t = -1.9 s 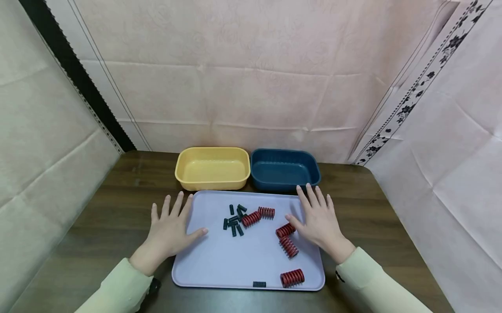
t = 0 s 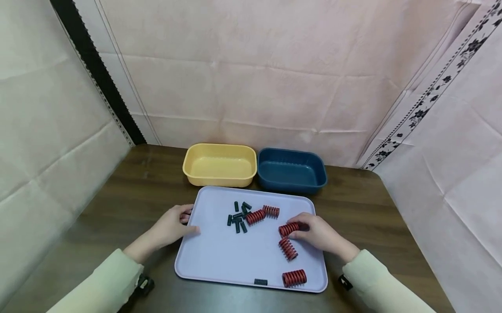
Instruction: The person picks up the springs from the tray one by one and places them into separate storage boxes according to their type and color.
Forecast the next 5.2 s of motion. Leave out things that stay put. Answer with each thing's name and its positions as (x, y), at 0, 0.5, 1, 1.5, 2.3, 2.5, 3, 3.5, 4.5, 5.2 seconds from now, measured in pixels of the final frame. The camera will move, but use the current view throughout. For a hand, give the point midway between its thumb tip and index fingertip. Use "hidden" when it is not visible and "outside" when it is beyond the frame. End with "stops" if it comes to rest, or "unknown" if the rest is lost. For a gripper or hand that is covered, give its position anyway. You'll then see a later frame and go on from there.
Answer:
large red coil spring: (289, 229) (289, 229) (291, 222) (302, 181) (301, 175) (296, 181) (299, 181) (302, 182) hidden hidden
right hand: (287, 230) (287, 230) (290, 225) (300, 184) (298, 177) (297, 179) (297, 171) (267, 191) (245, 203) (246, 206)

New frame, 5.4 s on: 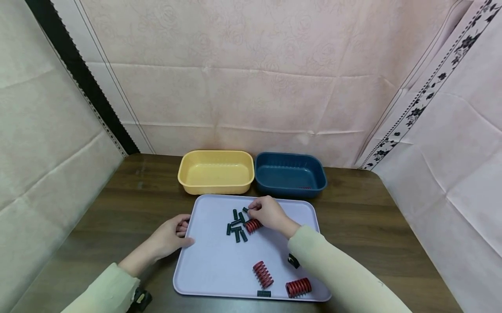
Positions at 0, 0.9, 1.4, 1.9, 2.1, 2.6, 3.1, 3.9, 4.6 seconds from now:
small dark green spring: (246, 210) (245, 176) stops
left hand: (191, 229) (191, 229) (191, 229) (191, 229) (191, 229) (191, 229) (191, 229) (191, 214) (193, 214)
right hand: (246, 211) (245, 177) (243, 174) (248, 179) (254, 186) (266, 205) (270, 214) stops

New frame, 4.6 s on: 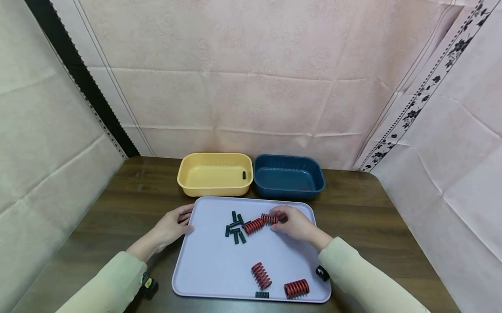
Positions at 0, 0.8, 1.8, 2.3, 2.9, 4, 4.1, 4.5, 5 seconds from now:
large red coil spring: (270, 219) (281, 212) (302, 177) (295, 178) (292, 184) (271, 183) (271, 183) hidden hidden
right hand: (269, 219) (281, 214) (299, 179) (294, 181) (293, 180) (283, 215) (284, 224) (292, 265) (295, 282)

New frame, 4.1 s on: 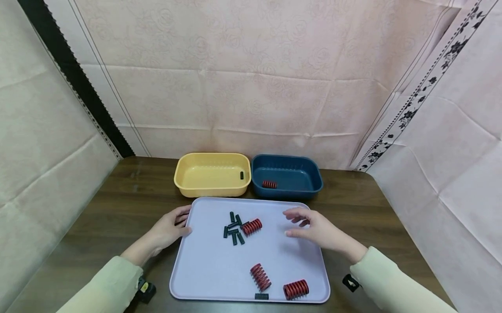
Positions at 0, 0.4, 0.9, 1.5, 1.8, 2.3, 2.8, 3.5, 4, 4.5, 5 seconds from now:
large red coil spring: (296, 290) (296, 290) (295, 290) (294, 277) (295, 252) (298, 198) (299, 179) (293, 179) (289, 184) stops
right hand: (283, 224) (291, 266) (295, 283) (294, 278) (294, 254) (294, 201) (294, 181) (290, 181) (290, 180) (301, 196) (308, 218)

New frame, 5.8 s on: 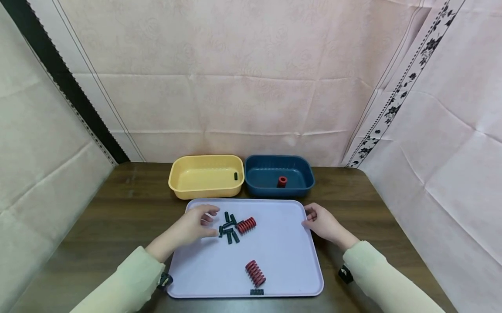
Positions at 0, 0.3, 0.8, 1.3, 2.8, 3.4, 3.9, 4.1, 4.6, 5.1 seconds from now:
small dark green spring: (220, 231) (220, 231) (221, 231) (219, 210) (197, 172) (228, 169) stops
left hand: (217, 221) (220, 229) (219, 232) (218, 214) (193, 179) (207, 188) (225, 215) (225, 218) (224, 227) (224, 232)

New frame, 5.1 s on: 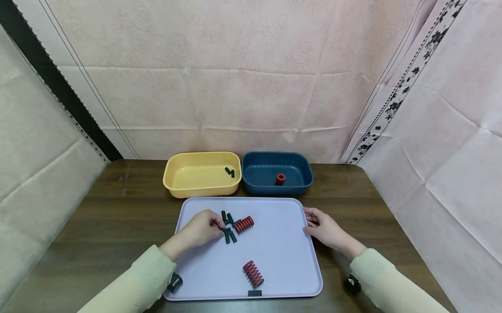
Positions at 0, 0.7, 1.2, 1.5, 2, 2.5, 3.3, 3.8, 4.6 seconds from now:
small dark green spring: (226, 230) (218, 223) (206, 194) (202, 183) (203, 180) hidden hidden hidden hidden
left hand: (220, 232) (212, 223) (201, 196) (198, 185) (198, 180) (199, 180) (219, 224) (222, 239) (220, 240)

